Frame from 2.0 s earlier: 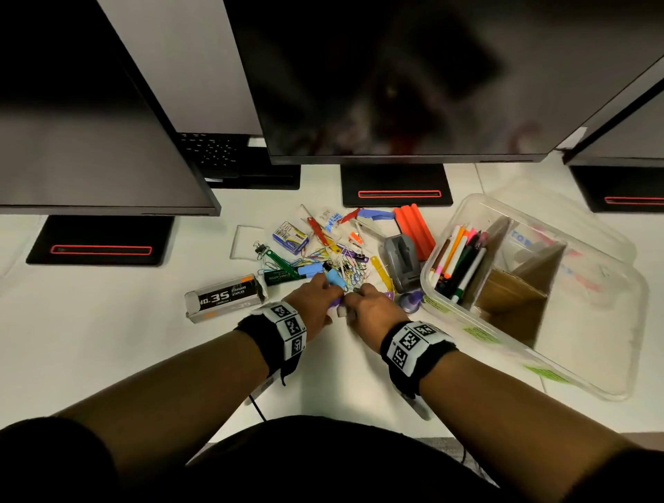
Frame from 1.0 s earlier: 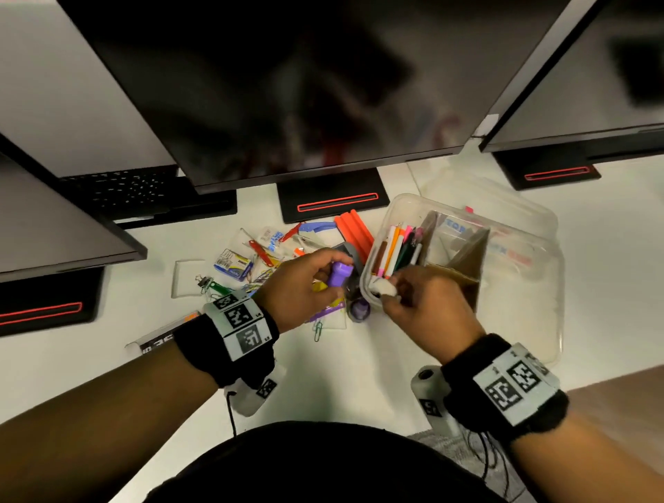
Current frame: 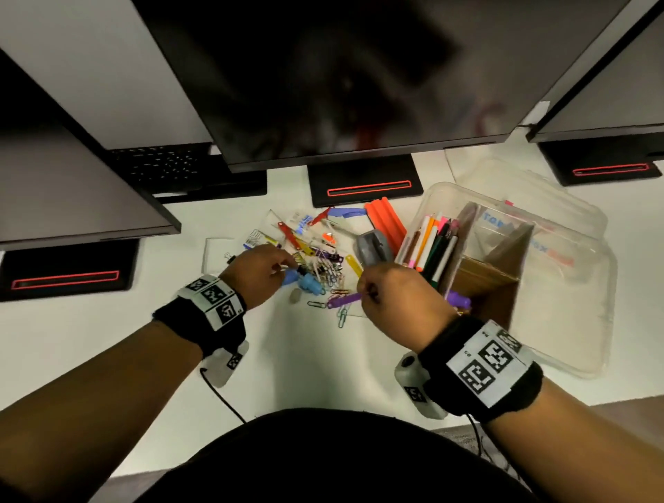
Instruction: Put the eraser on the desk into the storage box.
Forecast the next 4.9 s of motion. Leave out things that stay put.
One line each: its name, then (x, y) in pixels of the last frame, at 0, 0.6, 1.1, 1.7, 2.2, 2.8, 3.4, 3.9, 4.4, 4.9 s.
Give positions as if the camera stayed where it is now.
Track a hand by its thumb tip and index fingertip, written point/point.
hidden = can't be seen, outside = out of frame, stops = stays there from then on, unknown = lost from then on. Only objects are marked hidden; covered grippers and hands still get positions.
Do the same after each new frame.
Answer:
light blue cylindrical eraser: (310, 284) (333, 287) (351, 290) (472, 302) stops
black highlighter with blue cap: (268, 282) (268, 282) (268, 282) (268, 282) (279, 280) (285, 285) (299, 297) (318, 265) (446, 228) (437, 230)
purple paper fastener strip: (343, 300) (343, 300) (343, 300) (344, 309) (345, 314) (339, 299) stops
left hand: (282, 271)/(292, 265) (280, 319)/(294, 306) (320, 295)/(320, 289) (453, 285)/(459, 279) (266, 277)/(270, 274) (267, 305)/(273, 278) (284, 309)/(293, 287) (301, 297)/(303, 285) (318, 288)/(325, 277) (284, 279)/(290, 269)
right hand: (364, 293)/(360, 297) (327, 300)/(310, 281) (345, 292)/(340, 278) (493, 289)/(492, 271) (352, 310)/(345, 309) (343, 344)/(330, 311) (345, 339)/(334, 322) (325, 272)/(325, 272) (445, 217)/(446, 215) (323, 238)/(341, 214)

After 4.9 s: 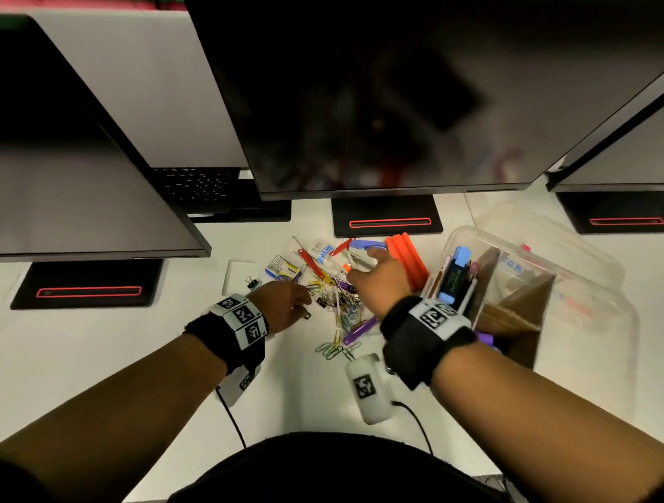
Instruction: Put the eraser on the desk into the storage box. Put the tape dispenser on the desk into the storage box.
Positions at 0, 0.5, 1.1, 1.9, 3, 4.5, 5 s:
black No. 35 staple box: hidden (236, 334) (269, 320) (284, 314) (452, 298) (602, 303) (564, 309)
gray hole punch: hidden hidden (367, 314) (346, 313) (588, 321) (546, 360) (546, 360)
left hand: (304, 308)/(310, 298) (230, 357)/(228, 313) (279, 327)/(285, 267) (293, 313)/(300, 278) (457, 299)/(463, 248) (460, 339)/(463, 321) (460, 333)/(461, 327)
right hand: (347, 272)/(365, 249) (370, 291)/(379, 263) (362, 286)/(364, 268) (357, 316)/(341, 286) (579, 304)/(593, 322) (625, 283)/(639, 281) (579, 308)/(592, 308)

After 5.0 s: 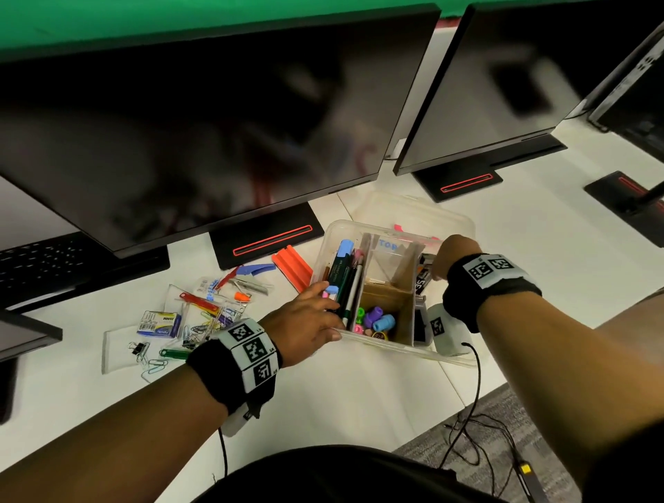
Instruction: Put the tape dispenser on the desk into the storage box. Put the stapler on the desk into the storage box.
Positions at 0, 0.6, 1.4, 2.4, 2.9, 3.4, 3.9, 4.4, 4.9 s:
orange-red ridged stapler: (294, 268) (294, 268) (286, 258) (365, 264) (466, 288) (441, 290) stops
left hand: (342, 326)/(346, 319) (340, 344)/(343, 345) (312, 284)/(315, 266) (381, 287)/(372, 226) (332, 313)/(331, 269) (329, 307)/(329, 274) (238, 317)/(243, 302) (153, 376)/(163, 359) (123, 371)/(130, 343)
right hand: (434, 268)/(446, 264) (435, 327)/(435, 320) (402, 282)/(410, 286) (374, 245)/(373, 251) (469, 267)/(488, 265) (449, 277)/(458, 260) (303, 270)/(312, 262) (232, 311)/(232, 298) (246, 297)/(245, 273)

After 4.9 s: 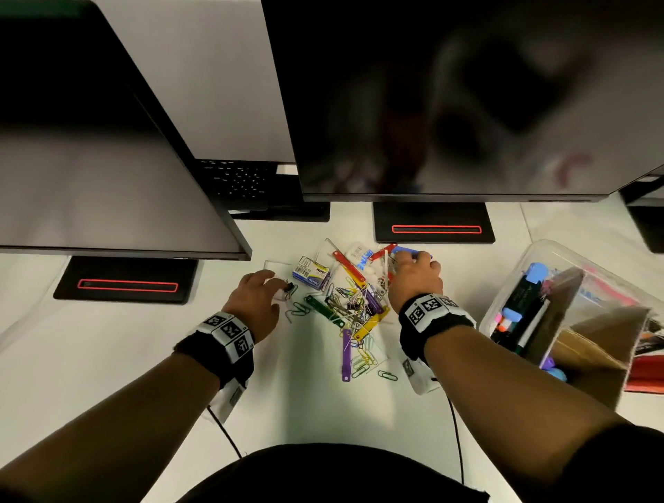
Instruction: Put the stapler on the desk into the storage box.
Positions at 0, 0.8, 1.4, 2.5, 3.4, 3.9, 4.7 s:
white glue bottle with orange cap: (366, 259) (366, 259) (371, 281) (481, 279) outside (649, 421) hidden
small blue and yellow staple box: (311, 273) (311, 273) (311, 273) (311, 273) (345, 263) (505, 293) (640, 423)
small blue stapler: (406, 252) hidden hidden (431, 323) stops
left hand: (275, 303)/(284, 279) (321, 286)/(327, 283) (361, 274)/(377, 258) (301, 267)/(311, 248) (354, 278)/(340, 256) (506, 313)/(519, 257) (484, 294)/(500, 278)
right hand: (398, 280)/(401, 254) (385, 307)/(407, 289) (393, 332)/(402, 299) (499, 259)/(507, 271) outside (646, 413)/(650, 396) (634, 390)/(647, 402)

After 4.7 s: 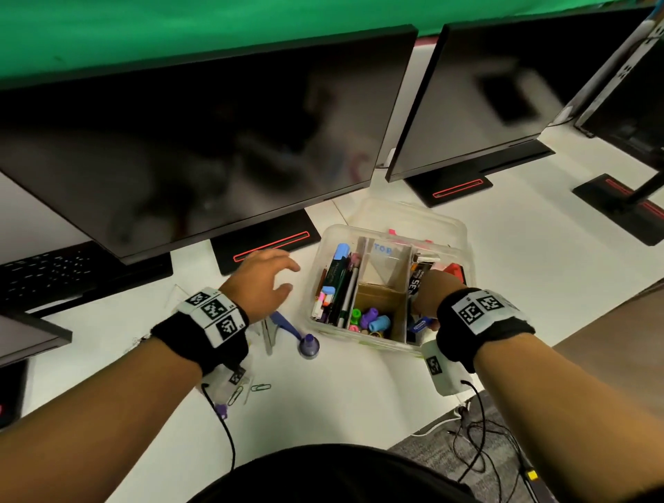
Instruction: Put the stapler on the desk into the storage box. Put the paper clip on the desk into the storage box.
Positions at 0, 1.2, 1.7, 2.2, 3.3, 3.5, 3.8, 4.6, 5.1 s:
small blue and yellow staple box: (421, 327) (443, 326) (457, 331) hidden (422, 297) stops
small blue stapler: (283, 324) (324, 267) (427, 318) hidden hidden hidden hidden (411, 318) hidden
round purple tape dispenser: (308, 346) (308, 346) (308, 346) (308, 346) (308, 346) (308, 346) (308, 346) (269, 363) (329, 289)
left hand: (291, 282)/(301, 265) (318, 265)/(332, 253) (423, 306)/(435, 306) (416, 329)/(410, 320) (224, 315)/(232, 310) (198, 340)/(204, 334) (216, 353)/(223, 341) (162, 394)/(176, 386) (289, 312)/(294, 292)
right hand: (414, 305)/(420, 310) (441, 310)/(432, 304) (461, 309)/(458, 307) (449, 309)/(449, 303) (430, 291)/(422, 267) (409, 261)/(422, 263) (282, 316)/(284, 317) (264, 355)/(270, 353) (309, 295)/(311, 288)

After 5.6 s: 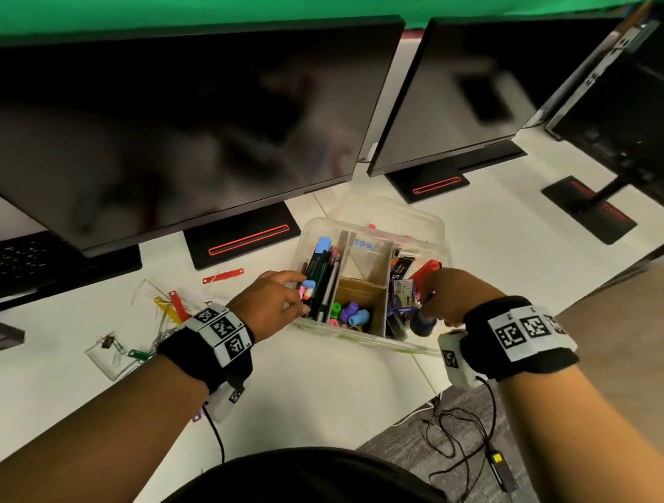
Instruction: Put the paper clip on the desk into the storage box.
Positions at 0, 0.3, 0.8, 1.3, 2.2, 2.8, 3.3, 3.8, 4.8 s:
round purple tape dispenser: (422, 320) (419, 333) (408, 317) stops
red paper fastener strip: (223, 276) (223, 276) (223, 276) (223, 276) (223, 276) (218, 277) (204, 339) (204, 340) (211, 334)
bunch of colored paper clips: (201, 349) (201, 349) (201, 349) (201, 349) (201, 349) (201, 349) (200, 379) (215, 377) (214, 370)
small clear plastic lid: (109, 355) (109, 355) (109, 355) (107, 353) (105, 349) (152, 343) hidden hidden hidden
left hand: (307, 307)/(301, 315) (307, 302)/(302, 312) (300, 301)/(298, 309) (208, 303)/(217, 298) (131, 386)/(118, 342) (125, 390)/(137, 361) (152, 358)/(137, 329) (178, 355)/(180, 331) (188, 317)/(200, 313)
right hand: (426, 324)/(427, 309) (422, 332)/(427, 323) (418, 313)/(424, 310) (315, 290)/(320, 293) (227, 364)/(234, 355) (186, 305)/(212, 274) (210, 333)/(209, 321) (212, 314)/(210, 308) (361, 244)/(371, 247)

